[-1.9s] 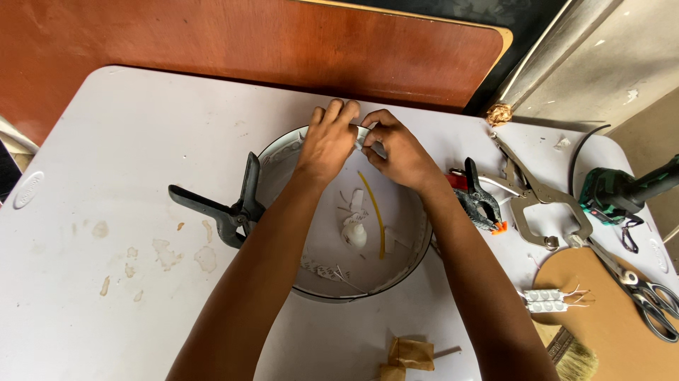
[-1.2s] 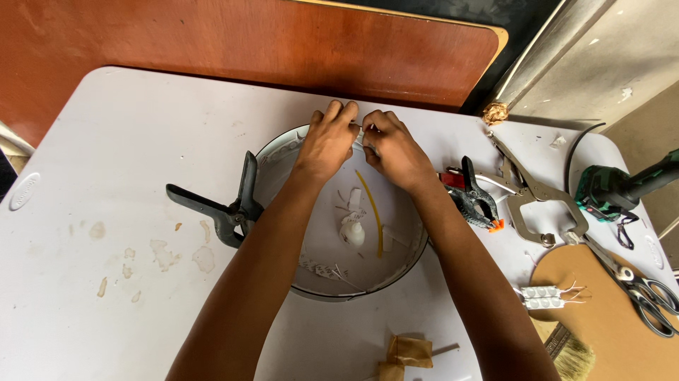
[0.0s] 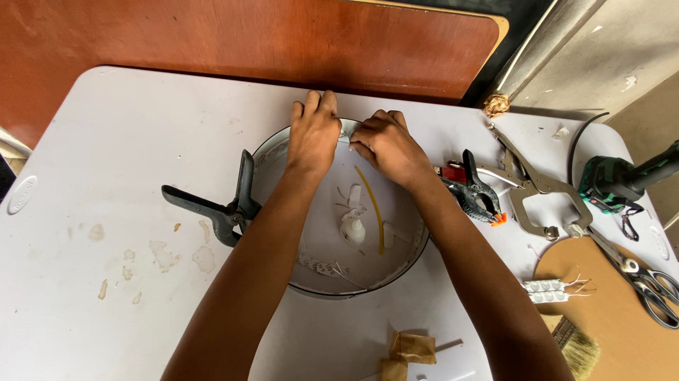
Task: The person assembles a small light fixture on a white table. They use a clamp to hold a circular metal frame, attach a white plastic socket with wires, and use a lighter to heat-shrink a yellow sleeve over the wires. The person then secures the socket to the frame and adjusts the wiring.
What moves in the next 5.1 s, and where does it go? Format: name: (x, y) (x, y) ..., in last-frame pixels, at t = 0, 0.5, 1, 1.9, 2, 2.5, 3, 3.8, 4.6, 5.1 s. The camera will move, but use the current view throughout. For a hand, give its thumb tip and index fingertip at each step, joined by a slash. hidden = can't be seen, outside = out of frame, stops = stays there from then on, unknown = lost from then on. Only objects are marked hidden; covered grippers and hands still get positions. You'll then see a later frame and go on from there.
small white glue bottle: (353, 228) (353, 228) (353, 228) (353, 208) (351, 209) (353, 210) (452, 126) (432, 152) stops
left hand: (331, 128)/(332, 132) (342, 140)/(343, 134) (349, 152)/(346, 147) (348, 203)/(341, 214) (348, 202)/(341, 213) (348, 212)/(351, 202) (351, 234)/(356, 200) (347, 241)/(350, 223) (346, 240)/(347, 225) (341, 231)/(337, 218)
right hand: (356, 148)/(356, 145) (354, 155)/(352, 140) (376, 203)/(359, 196) (358, 225)/(354, 213) (355, 222)/(352, 209) (356, 223)/(352, 209) (440, 137)/(453, 123) (454, 163)/(467, 163) (451, 205)/(448, 192) (479, 168)/(469, 162)

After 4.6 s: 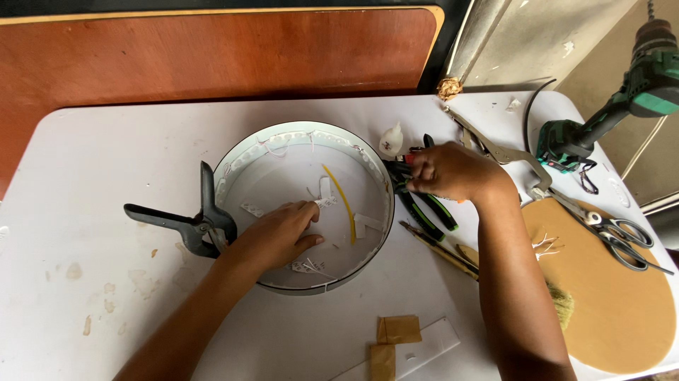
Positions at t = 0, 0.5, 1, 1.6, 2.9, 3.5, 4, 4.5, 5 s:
red lighter: (411, 159) (411, 159) (414, 160) (412, 134) (325, 162) (319, 156) (323, 149) stops
left hand: (316, 238)/(316, 223) (312, 230)/(306, 219) (310, 232)/(306, 222) (311, 232)/(306, 222) (299, 138)/(298, 136) (287, 139)/(293, 135) (286, 138)/(289, 138) (285, 143)/(291, 142) (288, 150)/(291, 147)
right hand: (411, 188)/(407, 176) (432, 150)/(423, 146) (413, 162)/(402, 159) (407, 150)/(402, 133) (315, 167)/(330, 173) (307, 156)/(324, 165) (316, 150)/(331, 155) stops

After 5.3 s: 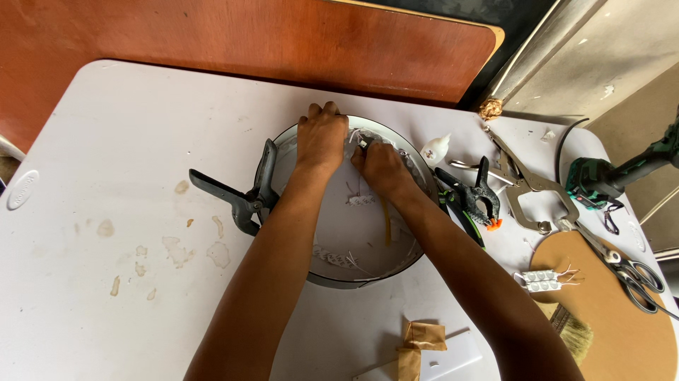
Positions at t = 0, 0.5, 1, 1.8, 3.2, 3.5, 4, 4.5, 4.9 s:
red lighter: (364, 146) (366, 148) (357, 154) (368, 159) (376, 141) (376, 138) (373, 136) (371, 141) (362, 152)
left hand: (333, 141)/(339, 141) (335, 139)/(339, 140) (333, 134)/(339, 133) (334, 144)/(337, 132) (339, 145)/(353, 139) (337, 144)/(355, 139) (349, 140)/(355, 139) (351, 132)/(352, 134) (354, 132)/(353, 134)
right hand: (354, 152)/(369, 156) (370, 148)/(365, 134) (370, 146)/(362, 138) (362, 167)/(364, 143) (369, 144)/(370, 141) (370, 143)/(370, 137) (367, 140)/(366, 137) (369, 144)/(365, 140) (353, 154)/(358, 151)

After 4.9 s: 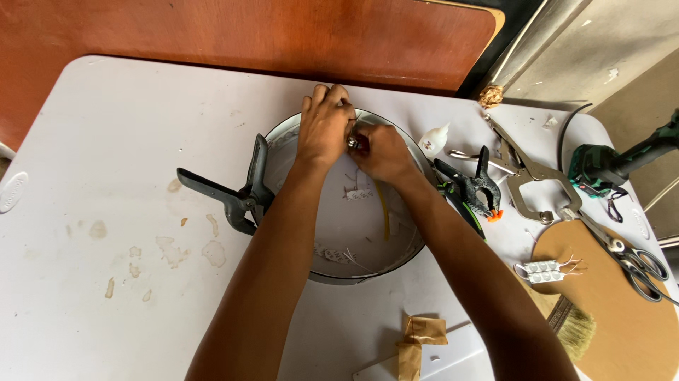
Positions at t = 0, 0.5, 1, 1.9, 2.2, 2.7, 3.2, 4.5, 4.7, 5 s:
red lighter: (359, 143) (366, 137) (368, 142) (368, 132) (367, 132) (365, 133) (369, 135) (367, 156) (370, 152) (377, 136)
left hand: (350, 122)/(349, 125) (350, 124)/(350, 124) (344, 130)/(347, 124) (327, 130)/(328, 107) (330, 131)/(329, 107) (330, 132)/(329, 107) (333, 134)/(331, 108) (331, 132)/(335, 112) (331, 130)/(334, 111) (336, 120)/(336, 120)
right hand: (349, 146)/(354, 143) (360, 138)/(371, 149) (360, 144)/(382, 142) (371, 137)/(386, 134) (369, 137)/(384, 133) (372, 138)/(383, 135) (367, 151)/(379, 126) (362, 167)/(360, 152) (366, 161)/(365, 148) (368, 145)/(373, 130)

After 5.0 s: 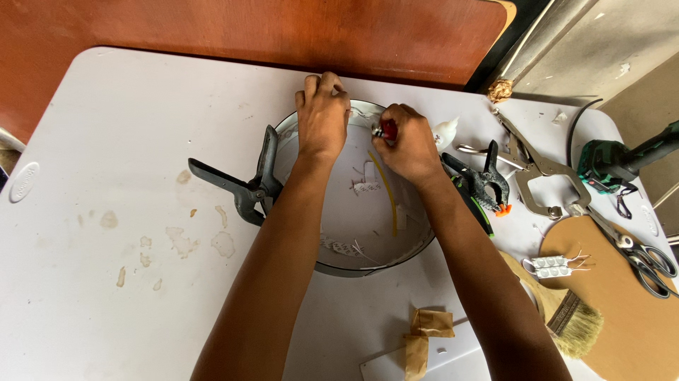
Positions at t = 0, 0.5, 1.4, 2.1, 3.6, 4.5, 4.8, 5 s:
red lighter: (386, 130) (383, 126) (377, 121) (379, 121) (379, 117) (377, 120) (380, 113) (380, 110)
left hand: (344, 113)/(344, 113) (362, 117)/(360, 114) (356, 120)/(361, 118) (361, 116)/(362, 114) (355, 113)/(360, 115) (352, 113)/(354, 116) (350, 125)/(354, 127) (354, 131)/(357, 132)
right hand: (377, 139)/(382, 124) (385, 128)/(380, 112) (380, 125)/(373, 111) (379, 126)/(376, 114) (380, 122)/(375, 110) (378, 127)/(373, 116) (386, 119)/(381, 107) (387, 118)/(381, 104)

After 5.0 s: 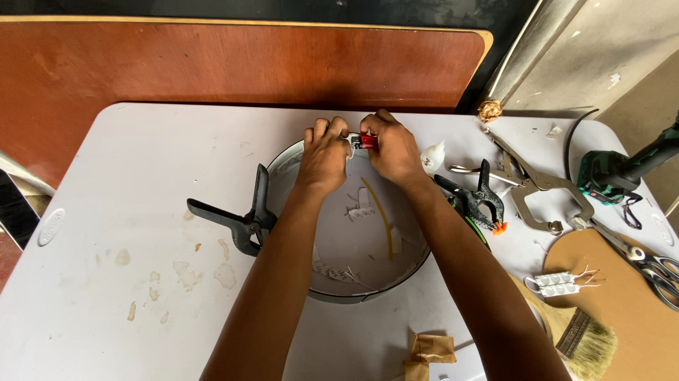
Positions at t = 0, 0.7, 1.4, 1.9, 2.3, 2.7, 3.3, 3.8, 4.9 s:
red lighter: (365, 141) (367, 152) (365, 162) (367, 172) (386, 135) (389, 139) (372, 161) (361, 159) (365, 151)
left hand: (343, 161)/(346, 162) (348, 152)/(349, 147) (346, 148)/(344, 151) (342, 157)/(351, 159) (339, 158)/(357, 154) (345, 166)/(356, 155) (346, 163)/(351, 154) (339, 153)/(346, 153) (345, 161)/(345, 156)
right hand: (372, 148)/(365, 135) (363, 164)/(360, 145) (370, 162)/(360, 159) (369, 176)/(367, 176) (386, 139)/(376, 137) (382, 143)/(379, 139) (370, 165)/(367, 141) (364, 158)/(361, 150) (366, 161)/(365, 158)

